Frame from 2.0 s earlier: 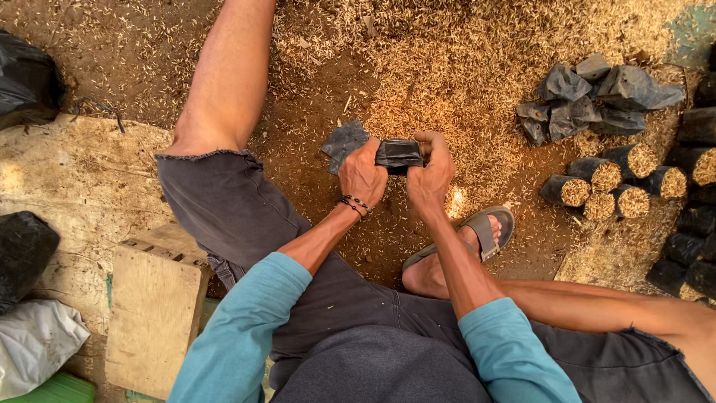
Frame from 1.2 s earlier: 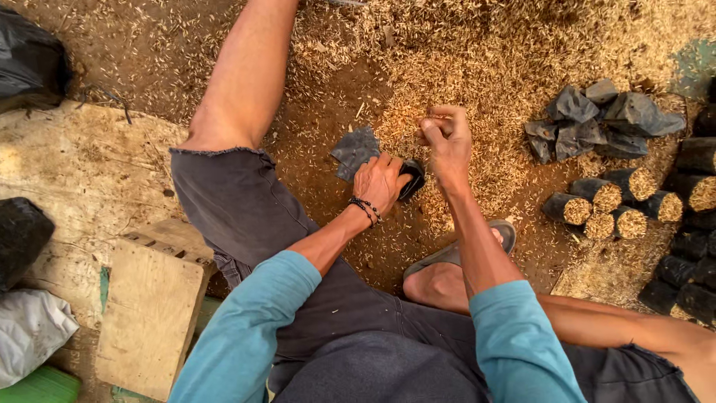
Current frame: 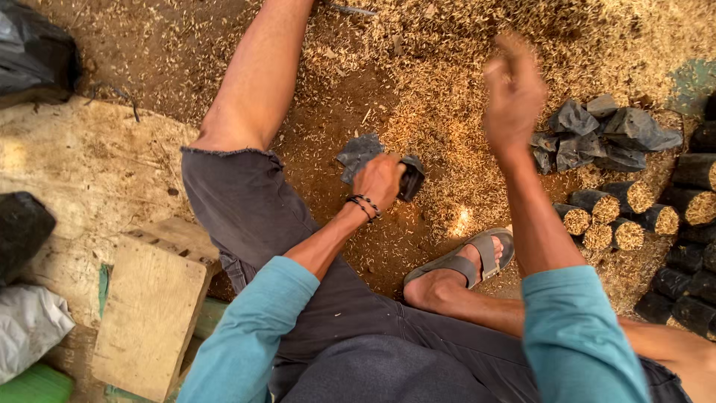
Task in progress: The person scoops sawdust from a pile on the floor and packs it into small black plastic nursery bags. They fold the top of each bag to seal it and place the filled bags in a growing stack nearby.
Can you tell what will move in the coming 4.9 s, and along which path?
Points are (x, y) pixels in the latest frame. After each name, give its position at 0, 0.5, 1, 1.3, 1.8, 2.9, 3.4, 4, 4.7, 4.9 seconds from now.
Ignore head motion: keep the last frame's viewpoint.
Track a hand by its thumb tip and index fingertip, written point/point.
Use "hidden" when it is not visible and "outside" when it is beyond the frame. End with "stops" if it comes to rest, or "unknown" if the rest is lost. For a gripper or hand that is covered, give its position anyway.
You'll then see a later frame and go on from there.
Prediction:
black plastic nursery bag: (411, 178) (390, 145) (406, 164) (416, 158) (423, 163) (424, 169) (419, 169) (404, 137) (428, 169) (431, 165)
left hand: (399, 166)/(394, 173) (383, 142)/(377, 135) (402, 160)/(400, 151) (409, 156)/(410, 149) (412, 159)/(408, 158) (405, 164)/(404, 150) (408, 158)/(411, 146) (379, 133)/(381, 120) (416, 154)/(411, 156) (420, 151)/(414, 148)
right hand: (496, 61)/(498, 37) (407, 203)/(391, 181) (449, 145)/(449, 124) (441, 156)/(431, 153) (459, 136)/(443, 141) (442, 160)/(443, 158) (474, 167)/(499, 151) (396, 197)/(392, 172) (462, 152)/(465, 146) (451, 155)/(456, 163)

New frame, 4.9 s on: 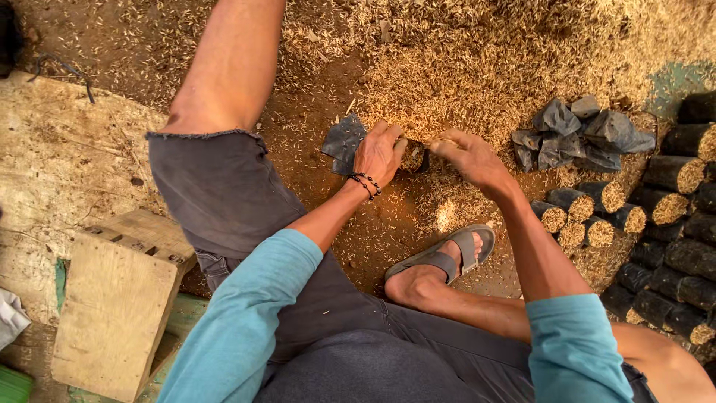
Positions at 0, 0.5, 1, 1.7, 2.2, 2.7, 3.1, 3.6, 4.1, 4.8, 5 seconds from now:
black plastic nursery bag: (414, 157) (408, 161) (408, 155) (400, 143) (409, 155) (389, 155) (395, 169) (394, 171) (397, 173) (396, 174) (392, 169)
left hand: (403, 142)/(397, 138) (401, 139)/(394, 139) (399, 147)/(399, 141) (378, 144)/(383, 141) (392, 135)/(393, 140) (372, 161)/(370, 155) (379, 160)/(374, 160) (382, 160)/(387, 153) (389, 157)/(389, 157) (386, 162)/(391, 157) (381, 156)/(381, 146)
right hand: (435, 148)/(438, 155) (430, 162)/(420, 162) (417, 171)/(408, 170) (442, 180)/(437, 163) (427, 147)/(433, 131) (395, 174)/(404, 160) (394, 174)/(401, 155) (399, 160)/(401, 152) (401, 163)/(400, 157) (401, 161)/(401, 156) (394, 160)/(399, 153)

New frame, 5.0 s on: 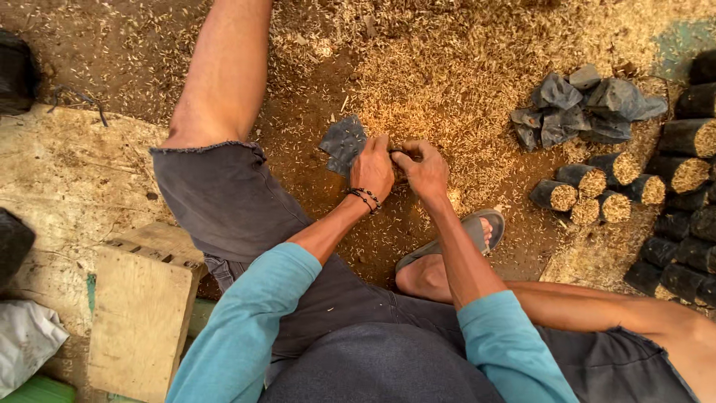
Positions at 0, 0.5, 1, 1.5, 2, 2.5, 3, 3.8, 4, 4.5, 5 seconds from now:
left hand: (384, 152)/(383, 143) (384, 160)/(387, 148) (390, 155)/(394, 147) (391, 152)/(391, 152) (395, 150)/(395, 151) (381, 146)/(386, 152) (390, 164)/(402, 158) (393, 148)/(388, 142) (393, 151)/(390, 143) (390, 152)/(388, 143) (400, 152)/(393, 141)
right hand: (397, 155)/(402, 148) (404, 155)/(409, 145) (401, 151)/(402, 145) (406, 154)/(408, 146) (404, 157)/(409, 147) (458, 102)/(465, 93) (407, 130)/(417, 108) (427, 149)/(431, 152) (410, 147)/(417, 160) (408, 158)/(402, 154) (430, 190)/(428, 172)

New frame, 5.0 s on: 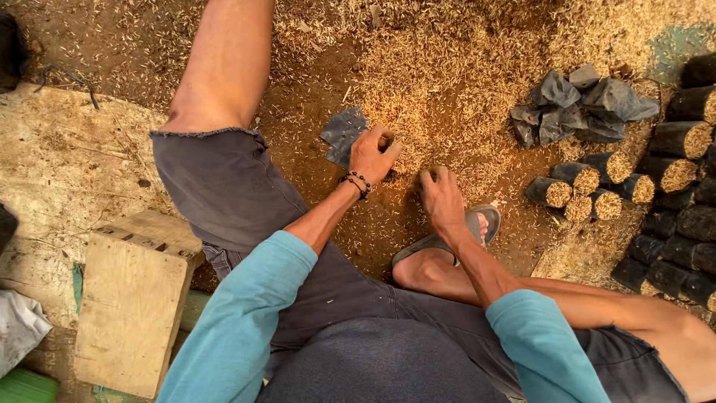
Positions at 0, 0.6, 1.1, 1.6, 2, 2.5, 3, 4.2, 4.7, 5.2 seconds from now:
black plastic nursery bag: (404, 157) (402, 155) (402, 156) (403, 157) (405, 155) (404, 153) (403, 149) (395, 151) (380, 145) (487, 140)
black plastic nursery bag: (343, 133) (343, 133) (343, 133) (343, 133) (343, 133) (343, 133) (343, 133) (337, 131) (358, 137) (343, 138)
left hand: (399, 146)/(391, 136) (390, 148)/(392, 134) (389, 143)/(386, 131) (387, 141)/(387, 132) (386, 143)/(389, 135) (390, 140)/(388, 132) (397, 149)/(388, 136) (375, 118)/(374, 119) (345, 111)/(348, 107) (324, 113)/(324, 107)
right hand: (426, 185)/(425, 168) (414, 158)/(413, 147) (414, 152)/(414, 147) (417, 148)/(417, 149) (415, 145)/(425, 161) (409, 156)/(414, 154) (418, 148)/(424, 137) (383, 167)/(404, 133) (400, 161)/(370, 135) (465, 161)/(473, 119)

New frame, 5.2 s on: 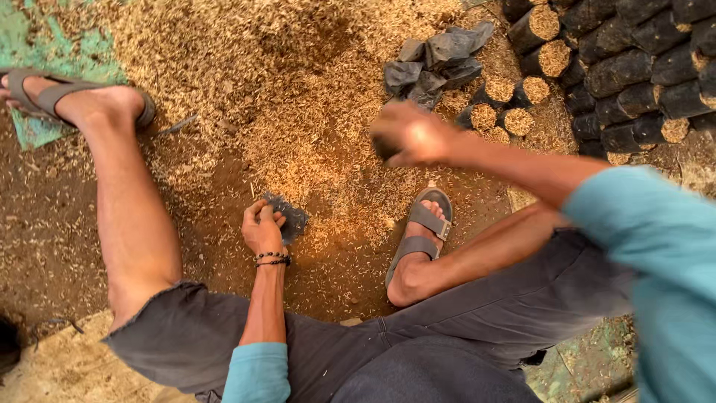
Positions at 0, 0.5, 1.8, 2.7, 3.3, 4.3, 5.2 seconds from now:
black plastic nursery bag: (388, 143) (564, 101) (560, 99) (565, 94) stops
black plastic nursery bag: (285, 218) (268, 225) (273, 231) (295, 204) (341, 160) (361, 147) (369, 170)
left hand: (266, 206)/(265, 201) (254, 220)/(252, 214) (263, 232)/(255, 227) (288, 206)/(274, 204) (325, 158)/(329, 160) (379, 167)/(378, 161) (358, 178)/(356, 172)
right hand: (390, 167)/(371, 133) (548, 120)/(566, 83) (547, 116)/(581, 89) (392, 283)/(388, 270) (390, 135)/(387, 120) (392, 164)/(399, 156) (383, 162)/(378, 150)

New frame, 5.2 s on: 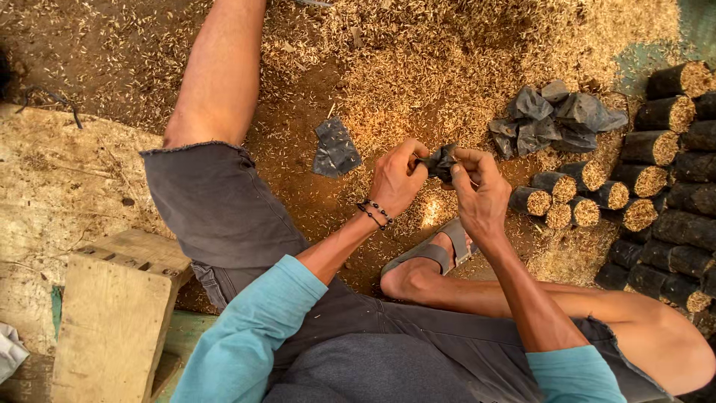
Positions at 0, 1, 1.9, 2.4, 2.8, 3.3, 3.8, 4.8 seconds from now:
black plastic nursery bag: (439, 163) (433, 167) (426, 174) (425, 178) (410, 167) (420, 178) (412, 182) (377, 166)
left hand: (422, 163)/(423, 156) (415, 169)/(413, 162) (399, 173)/(408, 160) (407, 178)/(411, 167) (404, 170)/(396, 165) (398, 170)/(400, 167) (403, 179)/(397, 169) (364, 156)/(356, 156)
right hand: (456, 165)/(458, 151) (448, 173)/(450, 159) (452, 176)/(449, 154) (433, 180)/(435, 150) (423, 179)/(427, 156) (439, 181)/(439, 158) (423, 178)/(424, 153) (411, 112)/(414, 88)

